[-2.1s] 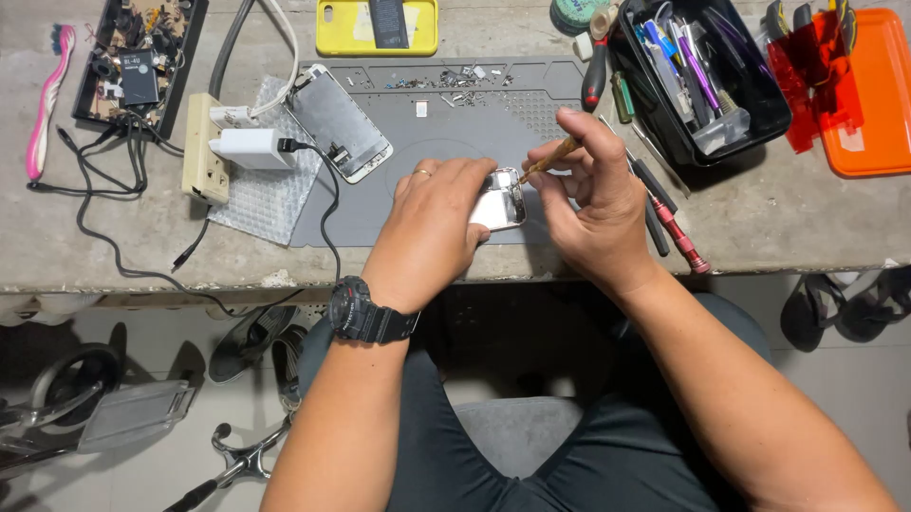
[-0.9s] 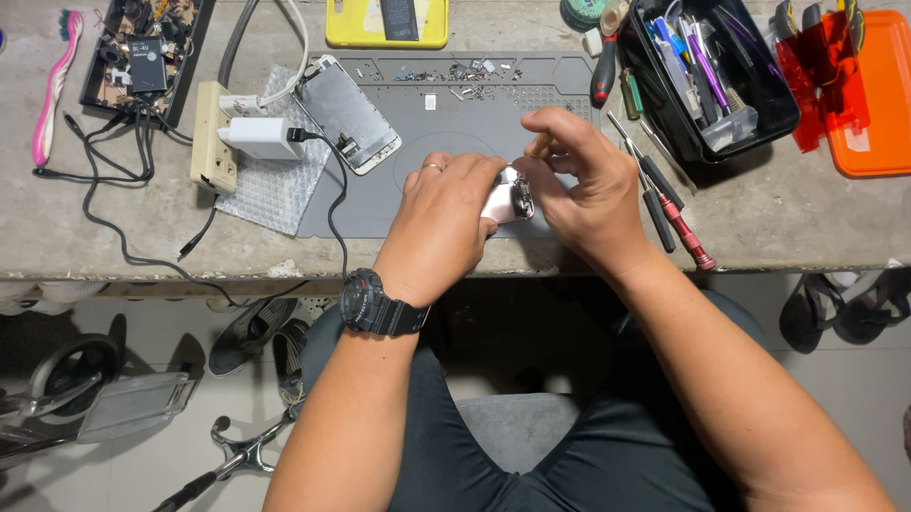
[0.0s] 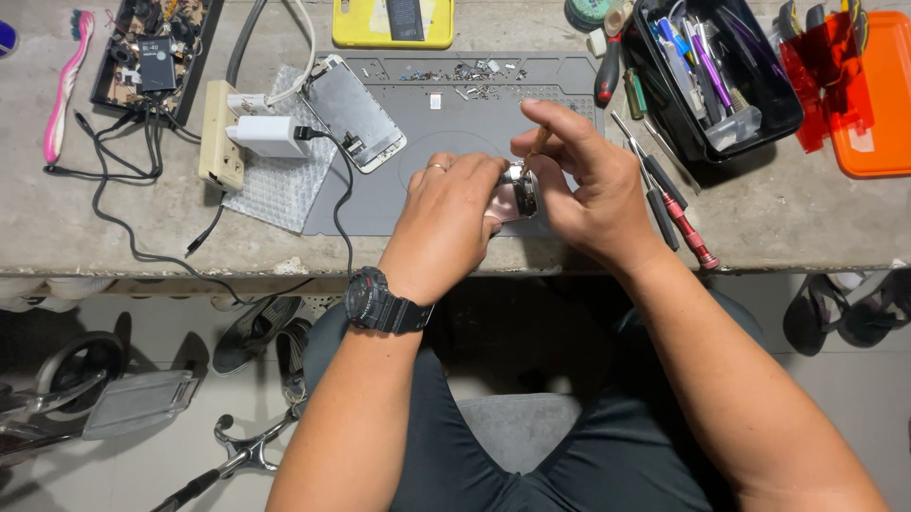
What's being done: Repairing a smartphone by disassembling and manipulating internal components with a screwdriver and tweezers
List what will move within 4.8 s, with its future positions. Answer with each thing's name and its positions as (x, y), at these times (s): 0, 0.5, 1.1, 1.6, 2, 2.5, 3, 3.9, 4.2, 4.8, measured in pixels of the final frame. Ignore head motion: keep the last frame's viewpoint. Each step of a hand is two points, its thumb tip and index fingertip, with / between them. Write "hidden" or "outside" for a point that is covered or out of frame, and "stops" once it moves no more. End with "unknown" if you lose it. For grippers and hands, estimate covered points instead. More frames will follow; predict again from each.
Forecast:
gold precision screwdriver: (538, 145) (539, 150) (554, 147) (598, 130) (612, 156) (549, 212) stops
metal tweezers: (669, 154) (669, 154) (669, 154) hidden hidden hidden (619, 130) (588, 155) (572, 170) (562, 171)
right hand: (535, 155)/(528, 104) (540, 154)/(536, 106) (554, 152)/(564, 95) (591, 134)/(636, 67) (609, 154)/(635, 156) (622, 175)/(627, 169) (631, 162)/(603, 146) (554, 162)/(569, 144) (540, 176)/(548, 164) (538, 179)/(541, 168)

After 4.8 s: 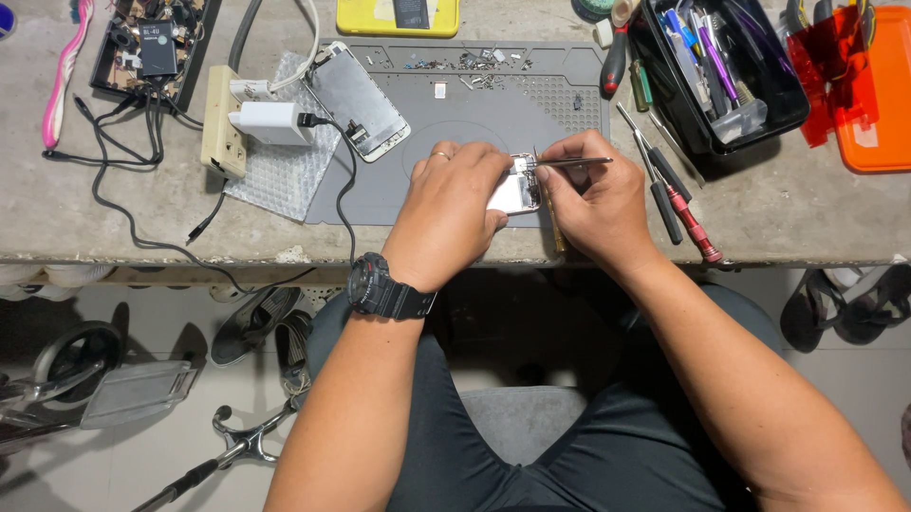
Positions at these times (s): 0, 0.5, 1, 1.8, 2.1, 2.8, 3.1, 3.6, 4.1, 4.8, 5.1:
metal tweezers: (567, 162) (578, 152) (599, 86) (588, 95) (587, 98) (556, 123) (544, 140) (567, 107) (625, 109) (607, 188) (597, 186)
right hand: (542, 170)/(546, 159) (550, 160)/(555, 147) (573, 91)/(580, 88) (565, 102)/(571, 97) (565, 103)/(572, 96) (559, 129)/(551, 113) (546, 141)/(540, 119) (561, 112)/(562, 100) (593, 117)/(602, 109) (604, 196)/(599, 188) (601, 203)/(597, 193)

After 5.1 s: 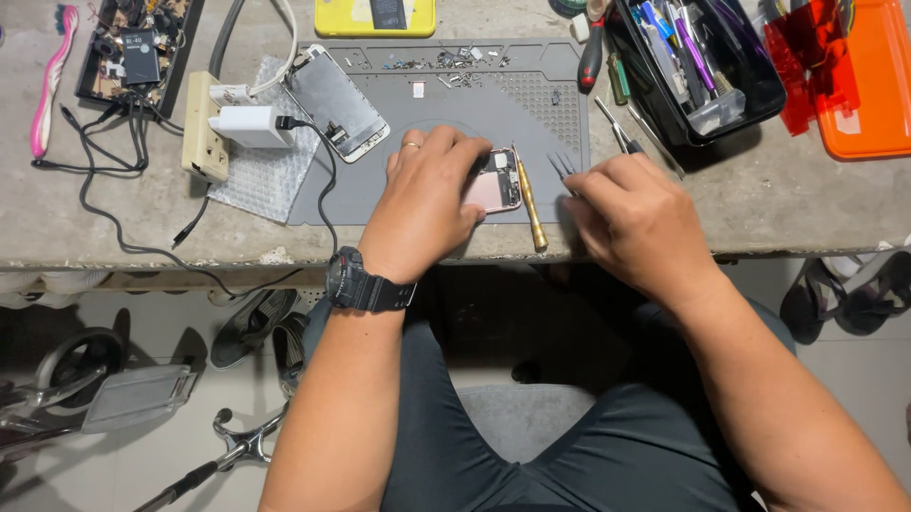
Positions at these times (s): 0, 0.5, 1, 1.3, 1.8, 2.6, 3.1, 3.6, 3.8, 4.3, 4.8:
gold precision screwdriver: (528, 199) (544, 191) (561, 171) (575, 143) (543, 171) (533, 178) (521, 185) (520, 182) (515, 186) (513, 189) (517, 193)
metal tweezers: (572, 179) (553, 174) stops
right hand: (579, 196)/(574, 186) (558, 213)/(557, 197) (563, 158)/(573, 126) (561, 160)/(602, 98) (542, 181)/(547, 127) (523, 185)/(529, 136) (508, 191)/(506, 158) (511, 189)/(509, 152) (511, 191)/(493, 163) (513, 198)/(502, 169) (520, 196)/(501, 166)

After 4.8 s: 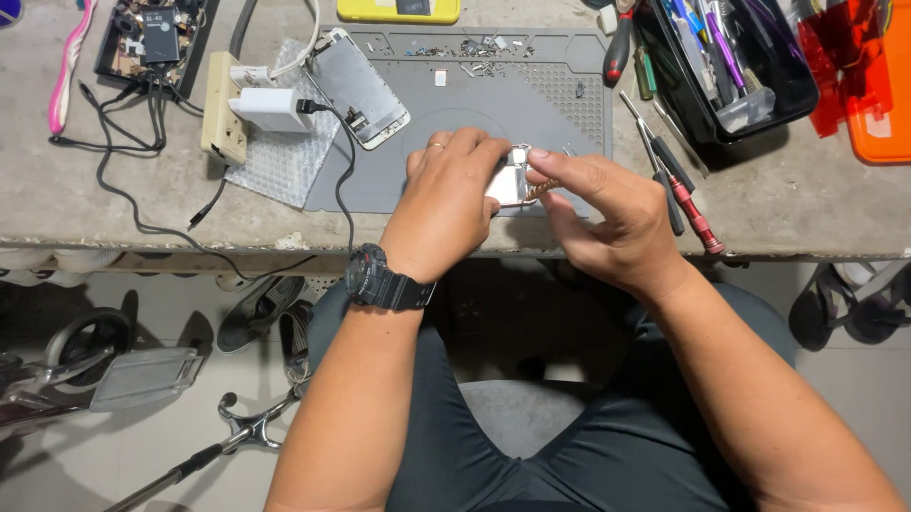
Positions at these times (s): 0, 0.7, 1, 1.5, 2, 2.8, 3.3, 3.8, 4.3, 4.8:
gold precision screwdriver: (542, 186) (546, 180) (547, 176) (564, 167) (668, 131) (598, 148) (602, 157) (609, 157) (617, 156) (624, 155)
metal tweezers: (585, 169) (585, 169) (585, 169) (585, 169) (585, 169) (585, 169) (561, 183) (547, 192) (562, 176) (578, 175)
left hand: (489, 211)/(507, 154) (489, 210)/(503, 155) (490, 211)/(503, 156) (490, 210)/(504, 157) (491, 207)/(512, 152) (488, 214)/(504, 157) (489, 214)/(503, 155) (489, 213)/(502, 157) (490, 213)/(493, 160) (492, 216)/(486, 164)
right hand: (545, 190)/(529, 158) (541, 186)/(537, 145) (547, 181)/(544, 135) (559, 174)/(577, 112) (654, 138)/(711, 48) (581, 179)/(587, 166) (613, 152)/(601, 138) (577, 172)/(556, 174) (576, 165)/(563, 162) (556, 186)/(570, 161)

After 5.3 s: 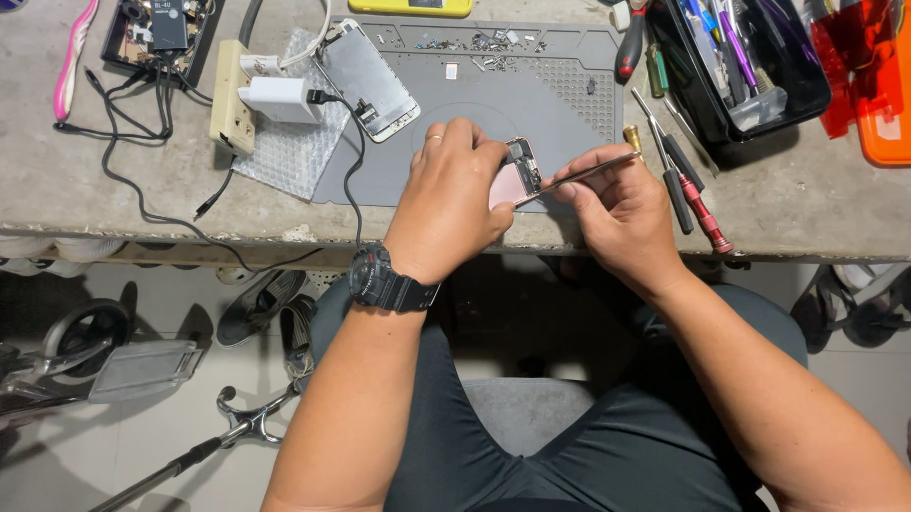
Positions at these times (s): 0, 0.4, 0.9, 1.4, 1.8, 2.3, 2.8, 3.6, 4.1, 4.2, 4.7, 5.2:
metal tweezers: (585, 174) (585, 172) (586, 170) (637, 105) (625, 68) (608, 67) (608, 69) (595, 71) (585, 81) (580, 88) (610, 66) (590, 72)
right hand: (561, 183)/(571, 165) (561, 183)/(570, 165) (565, 181)/(574, 162) (602, 117)/(622, 104) (602, 80)/(614, 65) (592, 78)/(599, 64) (590, 83)/(598, 65) (577, 85)/(575, 75) (570, 90)/(573, 82) (568, 96)/(570, 88) (587, 74)/(588, 76) (571, 80)/(578, 74)

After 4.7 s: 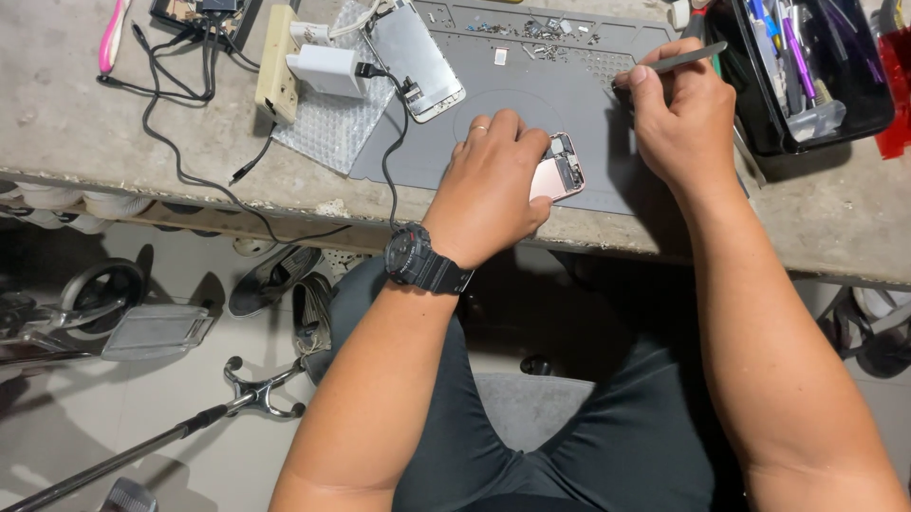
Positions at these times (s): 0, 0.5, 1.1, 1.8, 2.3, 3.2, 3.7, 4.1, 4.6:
metal tweezers: (672, 63) (650, 67) (610, 113) (610, 138) (664, 104) (683, 91) (627, 105) (640, 104) (649, 98)
right hand: (644, 69)/(644, 72) (626, 74)/(634, 69) (605, 107)/(616, 97) (604, 128)/(613, 97) (641, 102)/(660, 87) (651, 88)/(670, 79) (615, 109)/(625, 91) (624, 108)/(640, 89) (627, 102)/(645, 88)

